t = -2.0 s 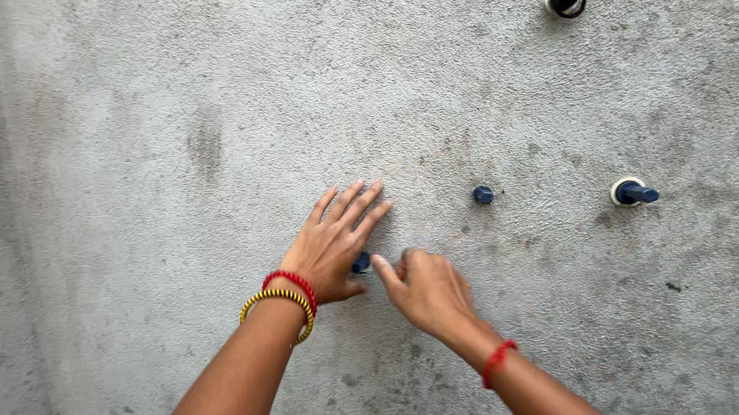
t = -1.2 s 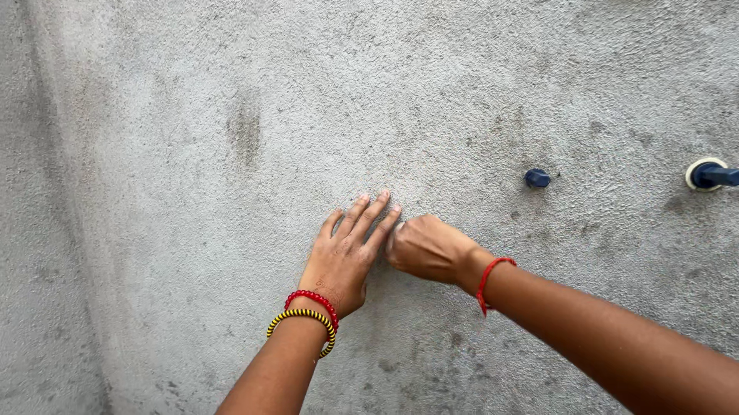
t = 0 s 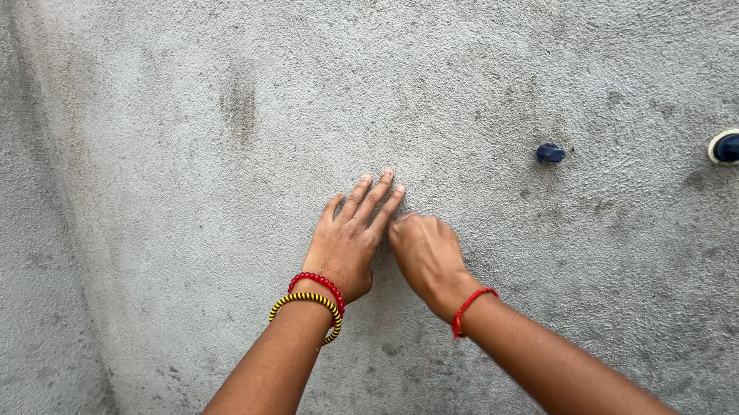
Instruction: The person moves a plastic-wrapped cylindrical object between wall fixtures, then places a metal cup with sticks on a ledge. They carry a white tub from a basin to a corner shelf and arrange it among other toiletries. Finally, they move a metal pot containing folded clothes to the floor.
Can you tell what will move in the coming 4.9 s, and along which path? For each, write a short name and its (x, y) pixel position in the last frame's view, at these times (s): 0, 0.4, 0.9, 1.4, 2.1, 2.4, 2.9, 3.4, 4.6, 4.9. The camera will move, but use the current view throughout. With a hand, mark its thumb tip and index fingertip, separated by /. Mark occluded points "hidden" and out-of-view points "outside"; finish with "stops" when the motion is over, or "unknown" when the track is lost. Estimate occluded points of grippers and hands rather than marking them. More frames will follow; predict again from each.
left hand: (360, 264)/(406, 187) (356, 263)/(403, 188) (453, 238)/(436, 196) (509, 226)/(503, 180) (519, 277)/(530, 157) (517, 279)/(532, 155) (509, 271)/(532, 151) (507, 273)/(529, 154) (611, 163)/(587, 102) (731, 199)/outside
right hand: (419, 224)/(416, 241) (415, 229)/(420, 236) (468, 181)/(507, 148) (537, 150)/(572, 153) (531, 147)/(575, 160) (547, 131)/(574, 172) (541, 131)/(570, 162) (549, 124)/(562, 163) (637, 135)/(684, 97) outside

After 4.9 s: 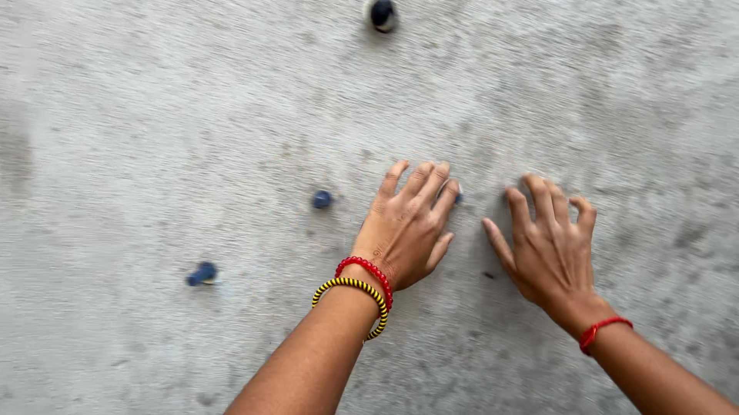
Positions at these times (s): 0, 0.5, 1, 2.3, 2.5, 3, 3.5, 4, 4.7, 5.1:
left hand: (449, 235)/(450, 180) (451, 188)/(442, 174) (460, 200)/(439, 200) (455, 198)/(450, 194) (433, 202)/(439, 167) (424, 208)/(431, 180) (506, 224)/(522, 191) (679, 334)/(709, 281) outside (736, 391)/outside
right hand: (486, 225)/(511, 192) (565, 237)/(580, 236) (462, 211)/(476, 214) (463, 214)/(474, 189) (453, 208)/(455, 182) (449, 203)/(458, 205) (505, 244)/(522, 213) (715, 316)/outside outside outside

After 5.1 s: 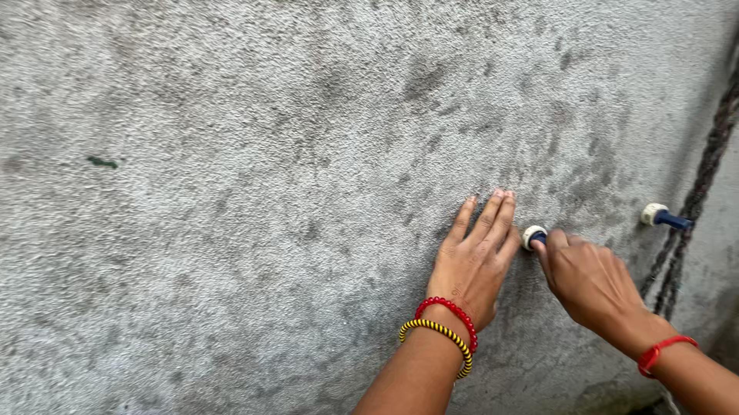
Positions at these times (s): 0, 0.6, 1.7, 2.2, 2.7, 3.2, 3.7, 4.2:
left hand: (487, 274)/(513, 220) (519, 261)/(540, 220) (495, 271)/(529, 215) (540, 255)/(543, 225) outside (730, 410)/(722, 386) outside outside
right hand: (534, 245)/(561, 257) (538, 259)/(566, 253) (523, 284)/(557, 247) (546, 286)/(564, 246) (707, 370)/(725, 365) outside outside outside

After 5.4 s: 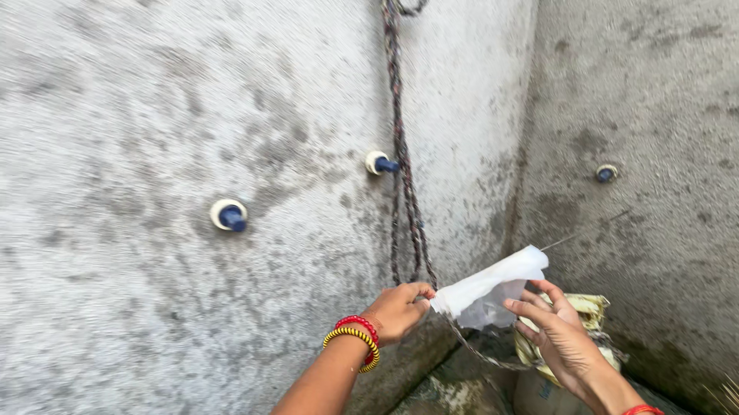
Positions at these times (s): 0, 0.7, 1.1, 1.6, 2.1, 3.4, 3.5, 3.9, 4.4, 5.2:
white plastic roll on a thin rod: (491, 285) (420, 252) (391, 226) (362, 214) (351, 225) (312, 183) (312, 187) (291, 191) (274, 188) (246, 209)
left hand: (423, 307)/(428, 304) (350, 267)/(348, 262) (307, 252)/(311, 259) (279, 244)/(283, 263) (272, 266)/(269, 258) (240, 219)/(245, 235) (239, 224)/(243, 238) (221, 224)/(226, 236) (194, 216)/(195, 232) (160, 234)/(162, 246)
right hand: (517, 306)/(529, 284) (448, 266)/(446, 260) (414, 261)/(414, 253) (390, 266)/(391, 257) (383, 264)/(385, 258) (387, 234)/(384, 224) (408, 209)/(397, 210) (423, 160)/(428, 133) (392, 160)/(389, 142) (369, 169)/(363, 158)

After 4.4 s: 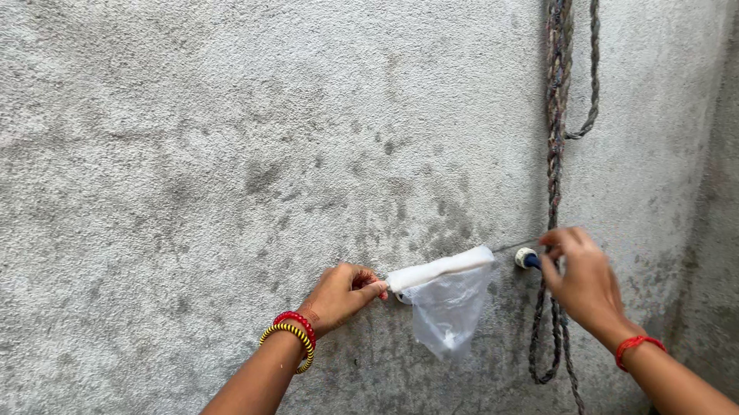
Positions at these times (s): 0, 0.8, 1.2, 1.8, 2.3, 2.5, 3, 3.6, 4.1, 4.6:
white plastic roll on a thin rod: (441, 273) (416, 286) (450, 280) (462, 281) (469, 282) (468, 279) (464, 280) (463, 281) (467, 281) (475, 276)
left hand: (384, 288)/(379, 299) (360, 298)/(357, 305) (393, 293)/(392, 300) (402, 292)/(402, 290) (409, 296)/(409, 295) (404, 294)/(404, 293) stops
right hand: (544, 259)/(542, 243) (517, 262)/(512, 251) (535, 257)/(534, 245) (549, 258)/(547, 246) (556, 260)/(551, 252) (554, 252)/(544, 242) (470, 291)/(460, 263) (466, 292)/(450, 272) (474, 282)/(457, 269) (440, 313)/(474, 290)

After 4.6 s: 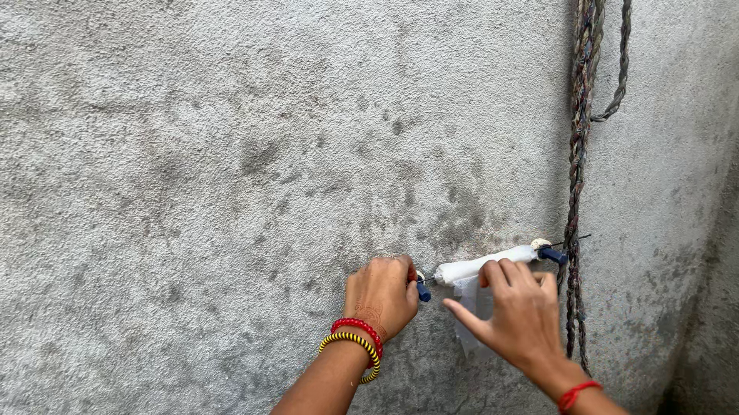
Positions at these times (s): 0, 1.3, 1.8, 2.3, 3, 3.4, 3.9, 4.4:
left hand: (410, 285)/(408, 284) (412, 284)/(408, 283) (412, 285)/(404, 279) (418, 284)/(407, 273) (438, 284)/(435, 272) (442, 288)/(445, 265) (480, 351)/(490, 322) (470, 348)/(473, 331)
right hand: (449, 305)/(485, 283) (462, 328)/(473, 324) (468, 346)/(491, 326) (476, 335)/(488, 325) (558, 292)/(558, 240) (550, 297)/(551, 255) (483, 352)/(495, 333) (487, 333)/(493, 329)

